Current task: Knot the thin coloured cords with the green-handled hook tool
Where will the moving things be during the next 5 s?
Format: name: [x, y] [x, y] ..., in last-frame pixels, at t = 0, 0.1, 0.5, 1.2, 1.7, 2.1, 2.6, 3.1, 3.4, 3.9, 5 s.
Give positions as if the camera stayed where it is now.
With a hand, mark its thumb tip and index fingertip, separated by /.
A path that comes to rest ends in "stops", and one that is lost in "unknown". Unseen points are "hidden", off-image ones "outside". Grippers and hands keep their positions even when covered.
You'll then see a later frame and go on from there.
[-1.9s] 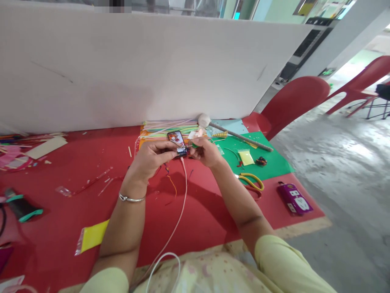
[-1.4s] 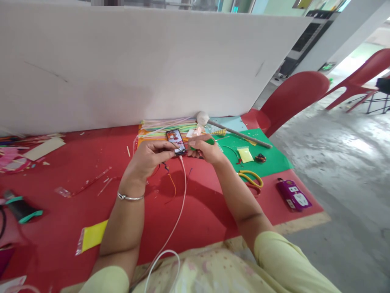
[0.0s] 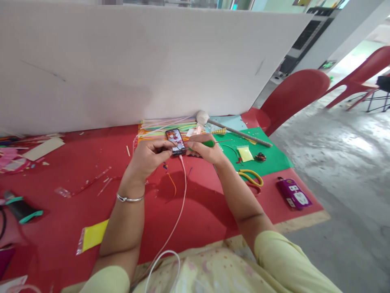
green-handled hook tool: [207, 144] [206, 144] [206, 146] [188, 155] [200, 153] [209, 149] [191, 143] [188, 158] [191, 155] [197, 160] [203, 163]
left hand: [175, 151]/[177, 149] [174, 151]/[177, 148] [174, 151]/[177, 148] [172, 144]/[173, 137] [168, 150]/[169, 146] [169, 153]/[172, 150] [174, 142]/[172, 132] [174, 140]/[170, 133] [172, 145]/[172, 136] [171, 149]/[171, 140] [172, 152]/[172, 146]
right hand: [187, 143]/[187, 155] [186, 143]/[187, 155] [185, 144]/[188, 156] [176, 151]/[174, 146] [185, 154]/[177, 153] [190, 152]/[188, 161] [184, 134]/[178, 147] [178, 149]/[174, 149] [182, 156]/[177, 147] [187, 160]/[178, 150] [190, 162]/[179, 156]

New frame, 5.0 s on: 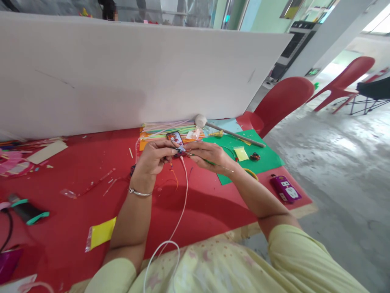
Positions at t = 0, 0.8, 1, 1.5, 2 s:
green-handled hook tool: [205, 160] [200, 161] [200, 161] [196, 160] [200, 161]
left hand: [177, 152]/[177, 147] [183, 149]/[182, 140] [182, 146]/[181, 140] [182, 148]/[182, 141] [184, 148]/[183, 139]

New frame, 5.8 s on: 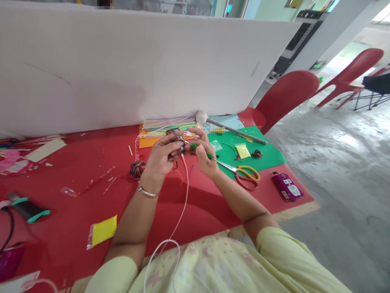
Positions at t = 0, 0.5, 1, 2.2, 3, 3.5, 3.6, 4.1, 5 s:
green-handled hook tool: [202, 151] [203, 155] [206, 159] [201, 154] [219, 149] [203, 149] [204, 150] [208, 149] [201, 142]
knotted thin coloured cords: [182, 151] [183, 153] [183, 155] [186, 149] [189, 159] [188, 151] [189, 151] [189, 147] [188, 147]
left hand: [183, 144]/[182, 135] [182, 148]/[184, 139] [180, 149]/[183, 143] [185, 143]/[183, 134] [187, 160]/[190, 154] [185, 145]/[187, 140] [186, 146]/[187, 139] [184, 143]/[182, 137] [186, 150]/[186, 139]
right hand: [197, 148]/[183, 147] [194, 160]/[189, 149] [194, 160]/[192, 152] [197, 149]/[183, 147] [208, 152]/[202, 161] [196, 141]/[186, 152] [197, 144]/[188, 154] [202, 137]/[192, 149] [197, 131]/[196, 143]

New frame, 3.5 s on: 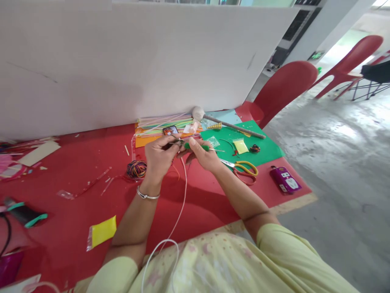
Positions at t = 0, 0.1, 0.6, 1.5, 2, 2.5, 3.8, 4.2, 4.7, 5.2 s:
green-handled hook tool: [199, 146] [199, 147] [203, 146] [197, 139] [197, 141] [198, 141] [207, 144] [201, 152] [192, 157] [207, 150]
knotted thin coloured cords: [183, 149] [184, 149] [184, 145] [183, 145] [184, 148] [184, 147] [183, 148] [182, 147] [174, 152] [176, 154]
left hand: [180, 143]/[182, 138] [181, 144]/[182, 137] [179, 141]/[177, 135] [181, 148]/[180, 137] [179, 148]/[181, 139] [180, 147]/[181, 139] [177, 145]/[180, 142] [175, 143]/[177, 142] [174, 148]/[175, 139] [175, 154]/[176, 150]
right hand: [191, 139]/[182, 150] [191, 142]/[183, 152] [197, 135]/[187, 147] [192, 128]/[192, 140] [192, 131]/[194, 139] [193, 131]/[194, 139] [192, 135]/[192, 151] [186, 145]/[188, 153] [180, 159]/[179, 150] [194, 148]/[191, 158]

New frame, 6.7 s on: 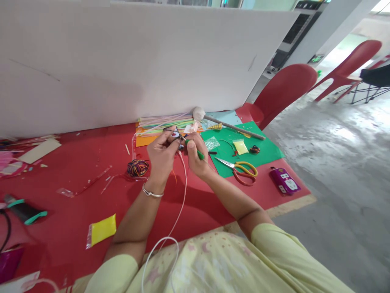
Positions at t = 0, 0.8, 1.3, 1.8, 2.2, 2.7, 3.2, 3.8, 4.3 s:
green-handled hook tool: [196, 150] [205, 151] [213, 149] [213, 149] [212, 152] [210, 145] [209, 150] [213, 151] [203, 146]
knotted thin coloured cords: [181, 146] [179, 150] [182, 153] [182, 152] [182, 153] [186, 153] [186, 151] [187, 149] [183, 147]
left hand: [181, 139]/[178, 135] [176, 148]/[178, 140] [176, 153]/[181, 147] [182, 150]/[184, 144] [180, 151]/[182, 146] [185, 152]/[185, 146] [183, 149]/[185, 143] [185, 146]/[184, 141] [184, 143]/[182, 139]
right hand: [190, 142]/[184, 146] [193, 153]/[186, 148] [198, 149]/[195, 154] [198, 149]/[193, 152] [198, 153]/[193, 155] [199, 142]/[195, 150] [200, 143]/[193, 151] [200, 148]/[193, 150] [198, 134]/[188, 143]

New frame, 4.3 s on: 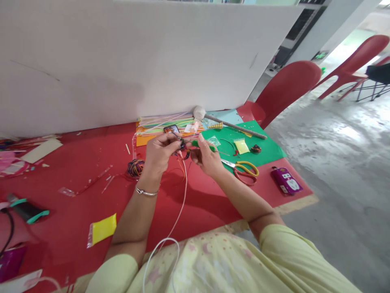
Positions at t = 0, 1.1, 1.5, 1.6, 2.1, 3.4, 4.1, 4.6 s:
green-handled hook tool: [203, 146] [205, 147] [207, 149] [208, 149] [210, 153] [200, 146] [207, 152] [213, 151]
right hand: [198, 134]/[188, 143] [202, 143]/[189, 149] [201, 151]/[188, 146] [200, 153]/[189, 146] [197, 157]/[189, 148] [198, 140]/[188, 148] [198, 158]/[191, 150] [201, 156]/[193, 151]

